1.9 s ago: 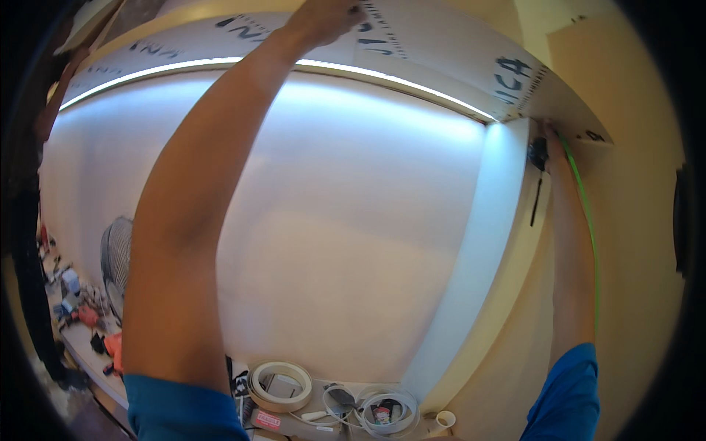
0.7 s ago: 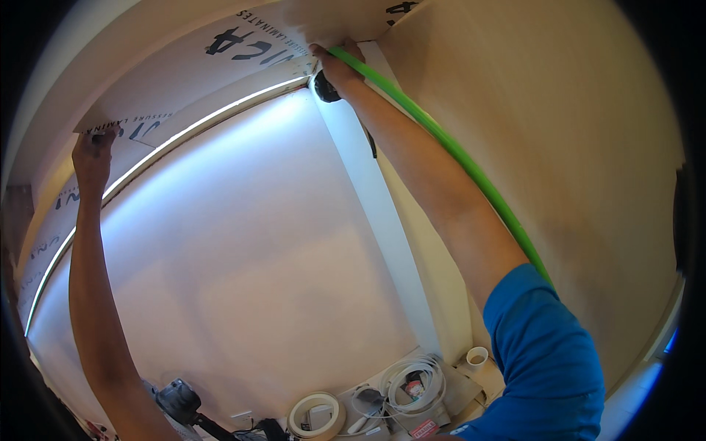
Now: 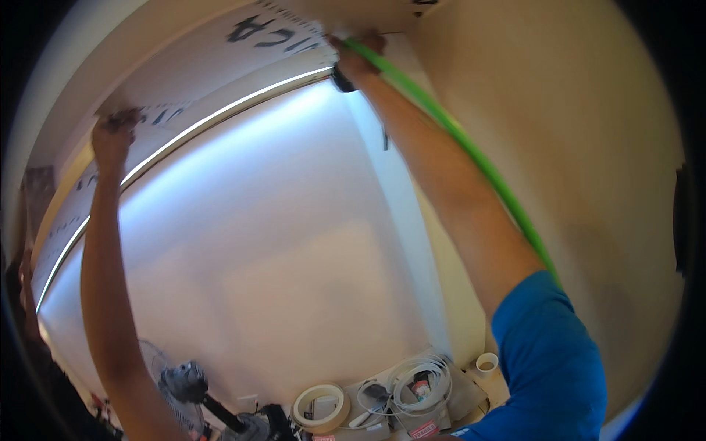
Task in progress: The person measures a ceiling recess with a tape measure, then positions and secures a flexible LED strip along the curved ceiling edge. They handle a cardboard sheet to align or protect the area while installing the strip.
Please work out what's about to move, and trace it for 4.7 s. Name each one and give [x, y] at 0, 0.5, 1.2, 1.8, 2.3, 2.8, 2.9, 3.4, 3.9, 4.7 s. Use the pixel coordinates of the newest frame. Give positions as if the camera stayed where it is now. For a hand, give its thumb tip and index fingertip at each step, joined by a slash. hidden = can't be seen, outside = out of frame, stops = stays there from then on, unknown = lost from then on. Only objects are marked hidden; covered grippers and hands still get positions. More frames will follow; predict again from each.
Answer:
grey laminate sheet with printed lettering: [254, 46] [249, 56] [240, 61] [238, 59] [228, 67] [194, 81] [189, 92] [181, 123] [228, 203] [257, 228]
black tape measure with green blade: [343, 77] [349, 74] [342, 76] [342, 74] [342, 73] [330, 103] [326, 111] [296, 160] [302, 218] [352, 250]
left hand: [133, 117]/[128, 118] [136, 113]/[131, 115] [134, 116]/[130, 119] [134, 116]/[131, 119] [119, 126]/[118, 130] [101, 171]/[102, 173] [99, 180]/[100, 181] [87, 216]/[88, 216] [106, 287]/[105, 285] [140, 285]/[137, 281]
right hand: [325, 37]/[360, 31] [331, 38]/[357, 33] [326, 37]/[352, 36] [331, 26]/[349, 26] [334, 24]/[352, 24] [307, 54]/[338, 47] [297, 62]/[332, 54] [266, 109]/[304, 96] [275, 178]/[288, 164] [337, 204]/[337, 205]

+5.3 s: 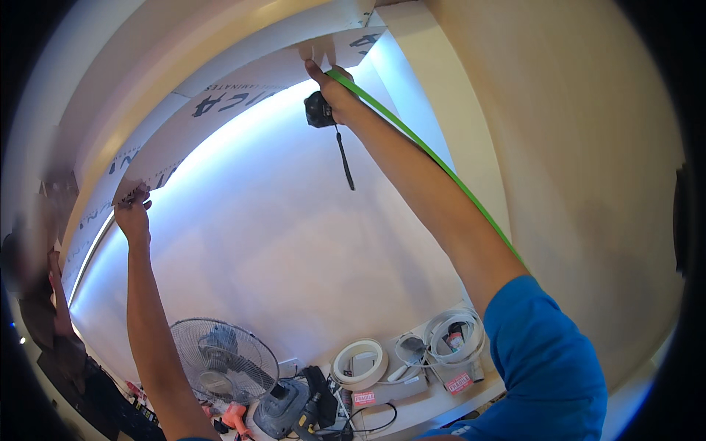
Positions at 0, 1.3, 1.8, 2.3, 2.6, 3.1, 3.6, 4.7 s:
grey laminate sheet with printed lettering: [240, 94] [242, 75] [237, 81] [241, 81] [236, 79] [236, 79] [234, 76] [232, 82]
black tape measure with green blade: [319, 109] [315, 66] [314, 69] [325, 69] [324, 69] [327, 68] [319, 70] [306, 77]
left hand: [143, 186]/[141, 183] [158, 161]/[154, 160] [156, 161]/[151, 160] [165, 151]/[160, 153] [159, 146]/[151, 149] [156, 143]/[153, 147] [153, 142]/[154, 143] [168, 104]/[187, 104]
right hand: [308, 62]/[323, 68] [306, 28]/[338, 21] [306, 30]/[338, 24] [311, 32]/[342, 31] [310, 33]/[340, 30] [313, 31]/[342, 30] [308, 34]/[338, 32] [306, 36]/[323, 43]

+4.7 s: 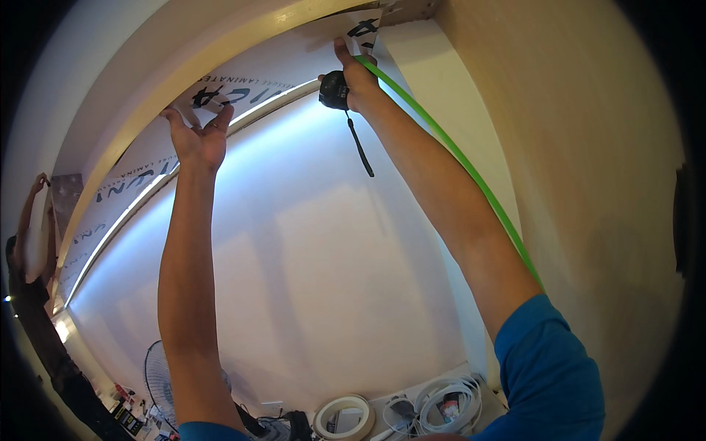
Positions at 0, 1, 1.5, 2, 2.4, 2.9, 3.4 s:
black tape measure with green blade: [334, 90] [339, 87] [346, 75] [345, 75] [294, 101] [301, 101] [308, 96]
left hand: [166, 108]/[193, 110] [169, 110]/[199, 117] [171, 106]/[193, 111] [180, 95]/[196, 97] [183, 94]/[200, 93] [173, 105]/[200, 111] [173, 98]/[193, 101]
right hand: [337, 40]/[357, 53] [353, 40]/[343, 53] [368, 29]/[352, 41] [371, 32]/[360, 38] [303, 53]/[301, 68] [306, 51]/[302, 64] [316, 50]/[309, 67]

